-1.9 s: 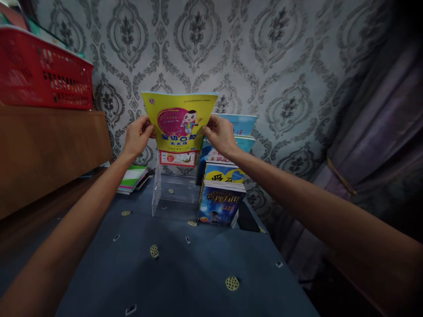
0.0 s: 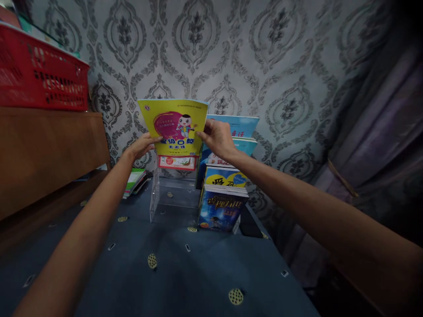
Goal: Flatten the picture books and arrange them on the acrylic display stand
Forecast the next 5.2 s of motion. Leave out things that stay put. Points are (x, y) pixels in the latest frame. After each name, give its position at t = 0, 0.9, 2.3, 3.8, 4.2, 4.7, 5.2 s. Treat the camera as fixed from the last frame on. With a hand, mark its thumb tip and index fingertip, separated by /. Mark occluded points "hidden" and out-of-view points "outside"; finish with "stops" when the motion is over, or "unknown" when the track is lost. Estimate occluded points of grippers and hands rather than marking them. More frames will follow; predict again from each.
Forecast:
yellow workbook with cartoon cover: (175, 129) (180, 131) (179, 140) stops
right hand: (193, 132)/(195, 133) (193, 108)/(197, 106) (202, 112)/(198, 116) (205, 121)/(199, 119) (247, 121)/(261, 108) (245, 131)/(245, 134) (247, 129)/(243, 131)

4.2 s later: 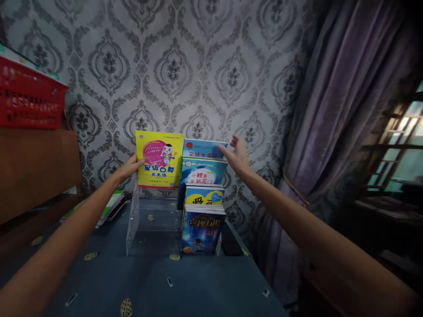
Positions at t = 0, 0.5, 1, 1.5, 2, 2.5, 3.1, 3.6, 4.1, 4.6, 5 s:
left hand: (150, 161)/(150, 154) (151, 161)/(150, 156) (151, 162)/(150, 153) (145, 155)/(146, 154) (146, 154)/(148, 155) (146, 153)/(147, 159) (150, 168)/(150, 163) (144, 162)/(145, 161) (142, 161)/(140, 160) (124, 189)/(124, 191) (109, 218)/(110, 215)
right hand: (218, 145)/(228, 135) (217, 153)/(218, 156) (219, 152)/(216, 153) (218, 145)/(221, 139) (188, 142)/(187, 135) (178, 141)/(178, 140) (178, 142)/(178, 141) (177, 142)/(176, 138) (179, 138)/(178, 130) (161, 245)/(152, 249) (139, 311)/(130, 309)

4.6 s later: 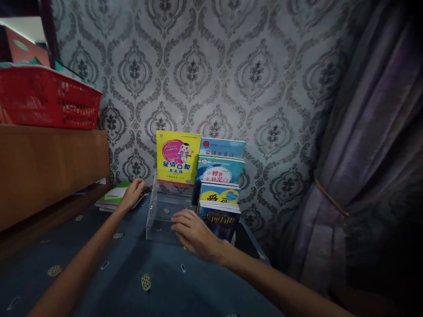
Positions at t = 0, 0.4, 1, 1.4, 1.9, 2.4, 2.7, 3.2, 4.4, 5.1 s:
green picture book: (116, 194) (116, 194) (122, 194) (121, 197) (117, 205) (116, 237) (116, 267) (142, 285) (164, 300) (165, 296)
left hand: (145, 182)/(145, 184) (133, 206)/(133, 204) (123, 212)/(126, 196) (119, 211)/(124, 199) (115, 222)/(119, 220) unknown
right hand: (177, 232)/(169, 234) (157, 285)/(149, 282) (153, 304)/(145, 304) (152, 305)/(144, 305) (151, 306)/(143, 305) (151, 306)/(143, 306) (159, 284)/(151, 272) (169, 272)/(163, 268) (184, 275)/(178, 270) (123, 309)/(119, 293)

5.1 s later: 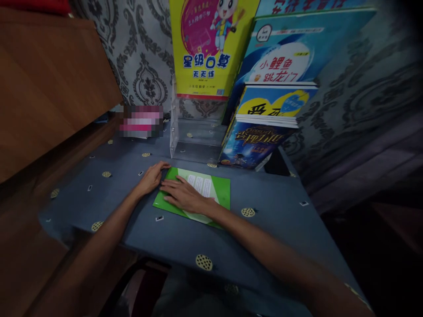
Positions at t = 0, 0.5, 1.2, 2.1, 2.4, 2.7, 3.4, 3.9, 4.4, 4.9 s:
green picture book: (194, 195) (192, 193) (194, 194) (198, 195) (198, 195) (199, 194) (198, 190) (200, 190) (199, 193) (204, 191)
left hand: (161, 173)/(170, 167) (170, 176)/(172, 169) (172, 176)/(174, 168) (230, 199)/(234, 195) (227, 195)/(234, 190) (200, 218)/(204, 198) (190, 210)/(194, 204) (191, 208)/(195, 204) (187, 211)/(192, 208) (191, 195)/(188, 200)
right hand: (163, 199)/(158, 190) (183, 189)/(180, 179) (228, 184)/(218, 180) (238, 175)/(232, 164) (239, 178)/(233, 167) (230, 184)/(222, 182) (222, 191)/(217, 183) (221, 193)/(217, 190) (227, 190)/(224, 196) (237, 183)/(227, 193)

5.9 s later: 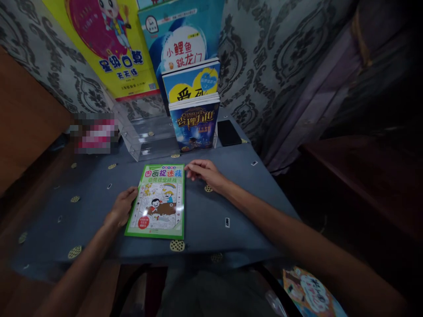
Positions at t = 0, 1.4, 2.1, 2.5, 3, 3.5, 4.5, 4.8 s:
green picture book: (158, 200) (157, 200) (156, 200) (157, 200) (157, 199) (157, 197) (157, 190) (158, 190)
left hand: (145, 189)/(141, 190) (183, 176)/(177, 178) (183, 177)/(178, 179) (181, 183)/(178, 178) (163, 234)/(168, 206) (175, 230)/(179, 214) (168, 218)/(173, 208) (166, 218)/(174, 208)
right hand: (185, 166)/(184, 170) (190, 157)/(184, 157) (191, 155)/(184, 154) (185, 168)/(184, 172) (177, 179)/(171, 169) (171, 179)/(166, 172) (173, 195)/(178, 206) (174, 196)/(177, 206)

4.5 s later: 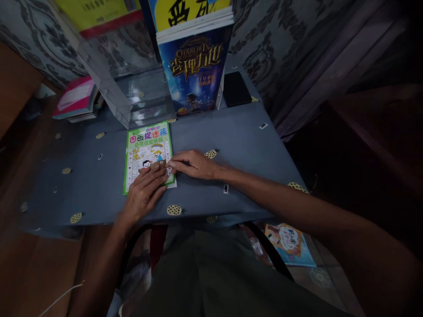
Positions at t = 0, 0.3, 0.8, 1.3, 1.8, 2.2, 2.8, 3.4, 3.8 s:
left hand: (164, 186)/(169, 177) (162, 186)/(170, 177) (162, 188)/(169, 178) (171, 151)/(174, 140) (172, 140)/(174, 132) (163, 144)/(166, 134) (132, 147)/(131, 136) (125, 146)/(123, 139) (130, 144)/(131, 141)
right hand: (168, 163)/(174, 174) (168, 164)/(173, 175) (168, 189)/(171, 191) (167, 195)/(177, 193) (167, 191)/(174, 193) (168, 181)/(171, 187) (163, 149)/(161, 138) (161, 139)/(160, 128) (163, 142)/(162, 128)

